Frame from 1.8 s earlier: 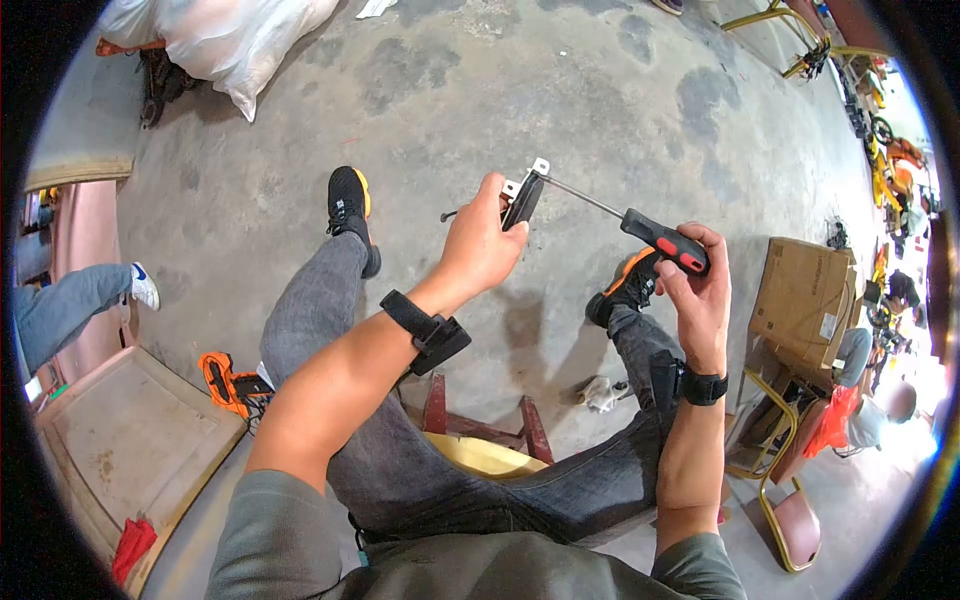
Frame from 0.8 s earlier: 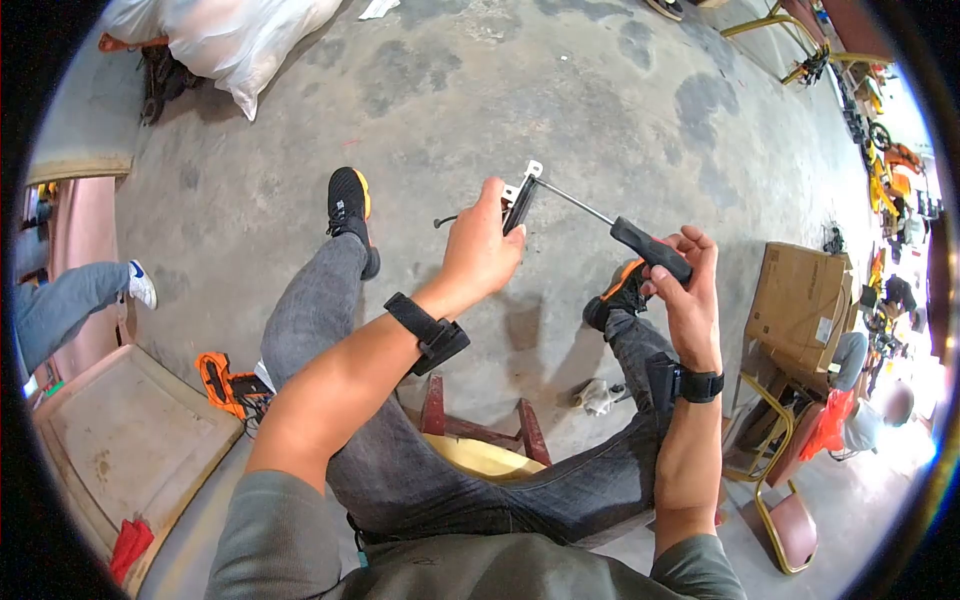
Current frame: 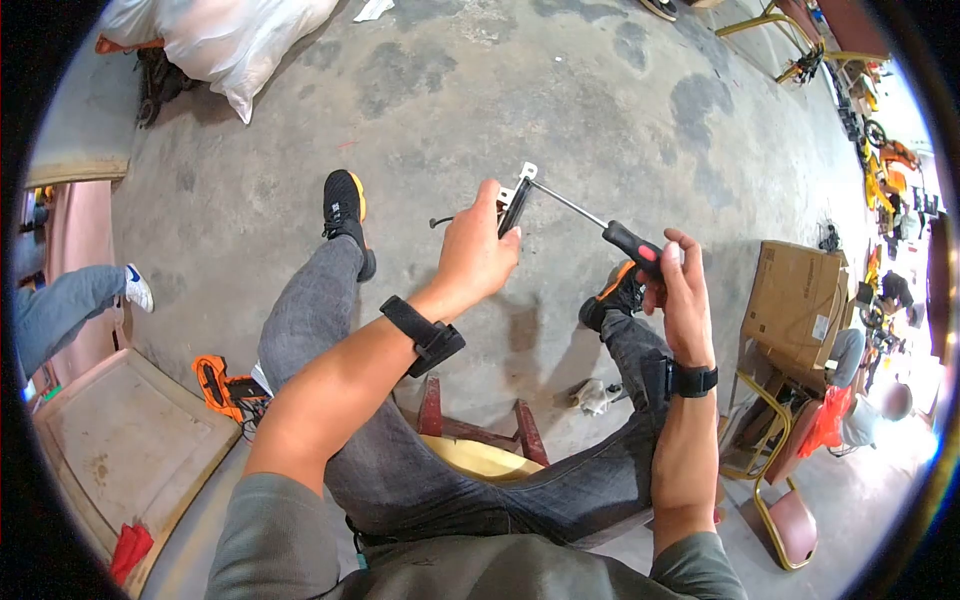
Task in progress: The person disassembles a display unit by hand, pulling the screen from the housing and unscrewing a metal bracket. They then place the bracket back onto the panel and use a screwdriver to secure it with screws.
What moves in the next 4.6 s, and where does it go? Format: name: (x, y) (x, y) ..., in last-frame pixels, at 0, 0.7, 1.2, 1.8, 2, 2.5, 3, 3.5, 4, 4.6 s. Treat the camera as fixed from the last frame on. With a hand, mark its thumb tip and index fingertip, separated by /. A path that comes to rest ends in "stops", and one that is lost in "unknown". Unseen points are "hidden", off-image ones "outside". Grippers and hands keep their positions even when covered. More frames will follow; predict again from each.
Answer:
black oval display panel with metal bracket: (514, 206) (515, 205) (514, 205) (515, 206) (516, 206) (517, 207) (487, 203) (456, 201) (456, 205) (474, 218)
screwdriver with black and red handle: (614, 232) (614, 233) (615, 233) (615, 232) (616, 233) (614, 235) (628, 228) (564, 278) (552, 258) (582, 262)
left hand: (515, 229)/(495, 206) (514, 229)/(495, 208) (515, 228)/(495, 207) (514, 229)/(496, 206) (517, 230)/(496, 205) (515, 231)/(497, 206) (491, 199)/(471, 165) (463, 212)/(479, 203) (478, 209)/(478, 211) (487, 224)/(497, 218)
right hand: (649, 264)/(661, 240) (662, 246)/(666, 230) (655, 255)/(668, 233) (665, 250)/(673, 229) (658, 252)/(669, 232) (661, 250)/(662, 235) (659, 250)/(650, 245) (569, 283)/(571, 285) (556, 268)/(561, 268) (602, 275)/(597, 272)

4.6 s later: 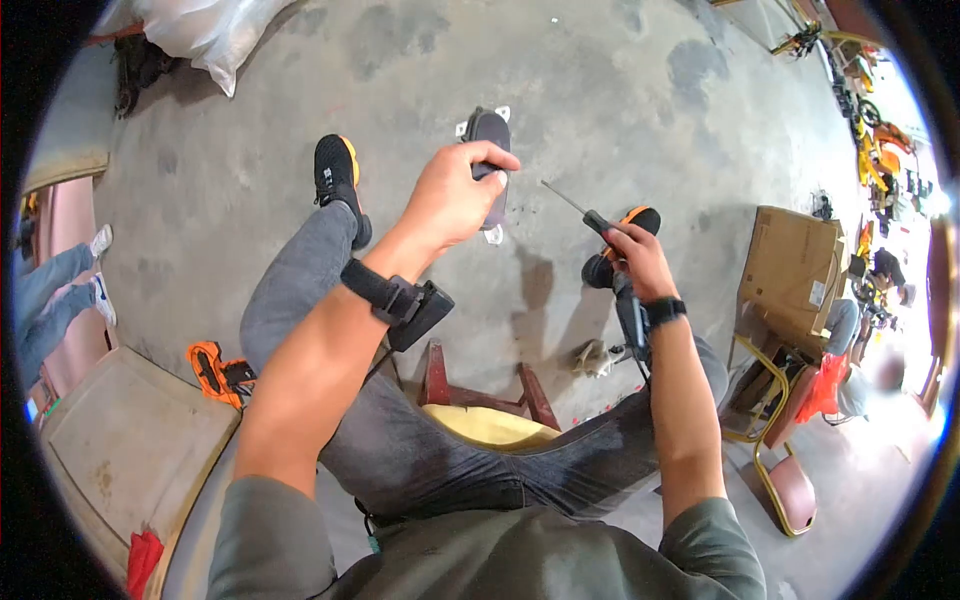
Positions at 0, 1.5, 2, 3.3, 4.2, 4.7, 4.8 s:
black oval display panel with metal bracket: (487, 169) (527, 197) (527, 197) (523, 191) (550, 190) (550, 177) (549, 177)
screwdriver with black and red handle: (591, 219) (628, 259) (627, 260) (645, 236) (663, 232) stops
left hand: (502, 176)/(512, 170) (547, 193)/(545, 198) (546, 196)/(546, 199) (526, 185)/(518, 140) (560, 184)/(556, 151) (555, 205)/(563, 169) (554, 203)/(560, 168)
right hand: (612, 232)/(606, 229) (656, 285)/(647, 263) (656, 285)/(648, 264) (674, 269)/(679, 244) (695, 271)/(699, 241) (689, 269)/(696, 245) (686, 267)/(693, 243)

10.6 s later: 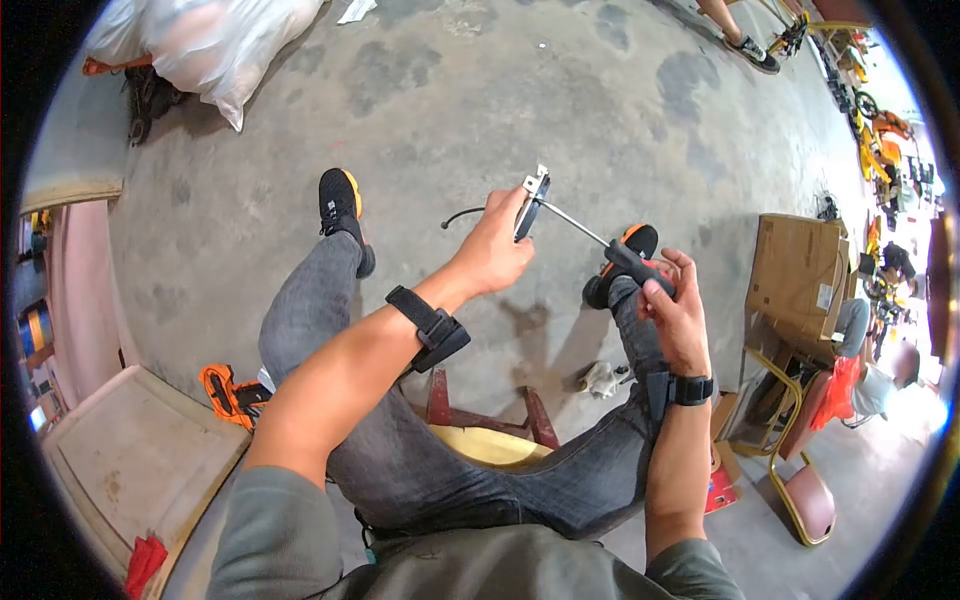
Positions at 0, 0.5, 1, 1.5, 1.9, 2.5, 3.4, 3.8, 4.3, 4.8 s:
black oval display panel with metal bracket: (530, 208) (533, 209) (531, 209) (531, 210) (490, 202) (457, 188) (460, 197) (480, 227) (490, 306) (503, 305)
screwdriver with black and red handle: (615, 250) (615, 257) (615, 252) (611, 257) (616, 270) (553, 273) (546, 273) (598, 304) (594, 385) (598, 388)
left hand: (524, 240)/(528, 184) (524, 241)/(531, 187) (524, 241)/(531, 185) (527, 242)/(530, 186) (491, 203)/(497, 183) (454, 202)/(467, 171) (462, 210)/(474, 205) (484, 241)/(494, 239) (515, 336)/(512, 316) (520, 331)/(519, 317)
right hand: (660, 270)/(664, 250) (657, 273)/(657, 256) (659, 270)/(661, 253) (652, 278)/(650, 261) (636, 293)/(634, 292) (556, 278)/(564, 283) (549, 281)/(559, 284) (610, 329)/(615, 314) (617, 419)/(619, 395) (614, 421)/(621, 397)

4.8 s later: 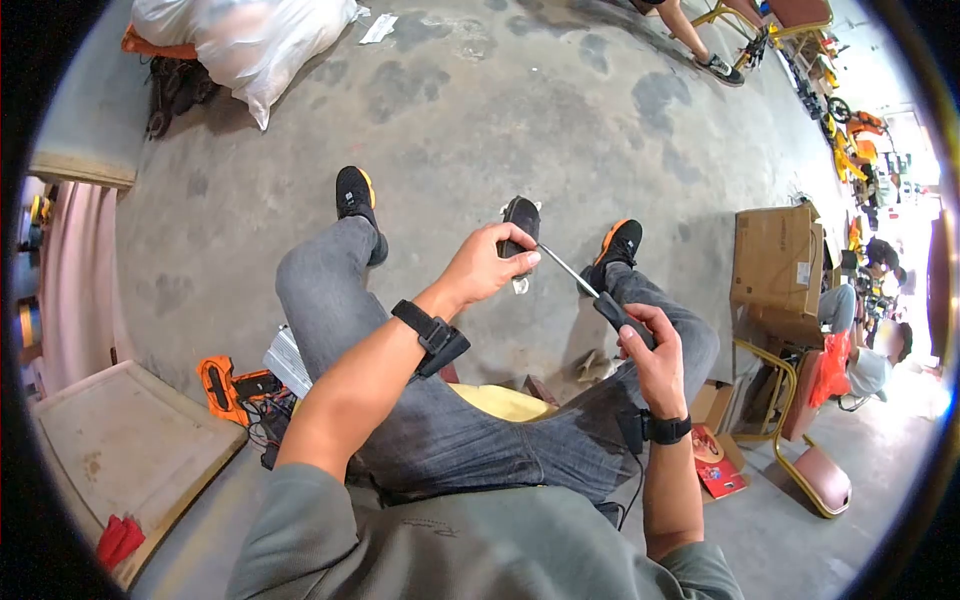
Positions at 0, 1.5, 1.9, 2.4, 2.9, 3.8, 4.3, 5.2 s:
black oval display panel with metal bracket: (519, 237) (528, 247) (530, 249) (534, 246) (524, 230) (532, 221) (535, 220) (543, 230)
screwdriver with black and red handle: (605, 303) (613, 315) (619, 306) (635, 301) (641, 298) (635, 305) (636, 301) (635, 296)
left hand: (534, 257)/(532, 249) (534, 268)/(533, 266) (537, 267)/(535, 266) (534, 254)/(533, 218) (517, 233)/(537, 217) (510, 201)/(548, 193) (511, 202)/(548, 193) (530, 223)/(546, 198)
right hand: (623, 330)/(625, 312) (632, 344)/(640, 318) (647, 338)/(657, 314) (662, 333)/(673, 310) (671, 327)/(678, 307) (670, 334)/(673, 309) (672, 330)/(678, 305) (667, 330)/(683, 306)

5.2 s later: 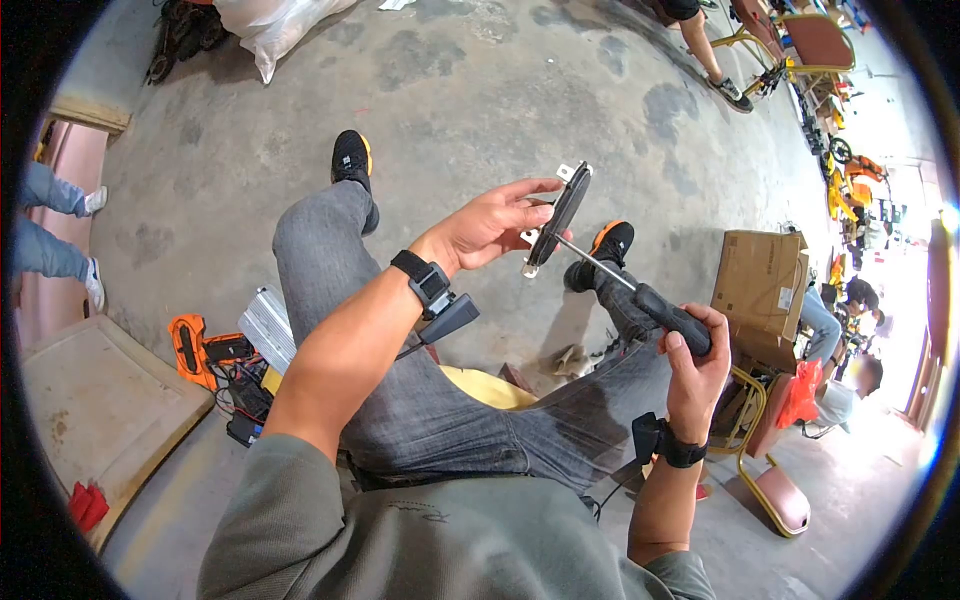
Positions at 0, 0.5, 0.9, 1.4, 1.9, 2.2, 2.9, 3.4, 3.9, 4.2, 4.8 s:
black oval display panel with metal bracket: (558, 217) (558, 216) (558, 218) (551, 224) (545, 229) stops
screwdriver with black and red handle: (642, 295) (641, 292) (637, 294) (626, 294) (622, 294) (620, 292) (617, 294) stops
left hand: (549, 209)/(563, 187) (552, 210)/(563, 192) (553, 211)/(565, 195) (551, 221)/(561, 204) (548, 227)/(556, 214) stops
right hand: (670, 332)/(686, 311) (668, 333)/(686, 309) (665, 333)/(683, 309) (659, 323)/(675, 299) (661, 312)/(672, 289) (669, 306)/(670, 287) (657, 313)/(672, 288) (655, 312)/(663, 293) (654, 312)/(661, 294) (653, 313)/(659, 294) (659, 309)/(666, 290)

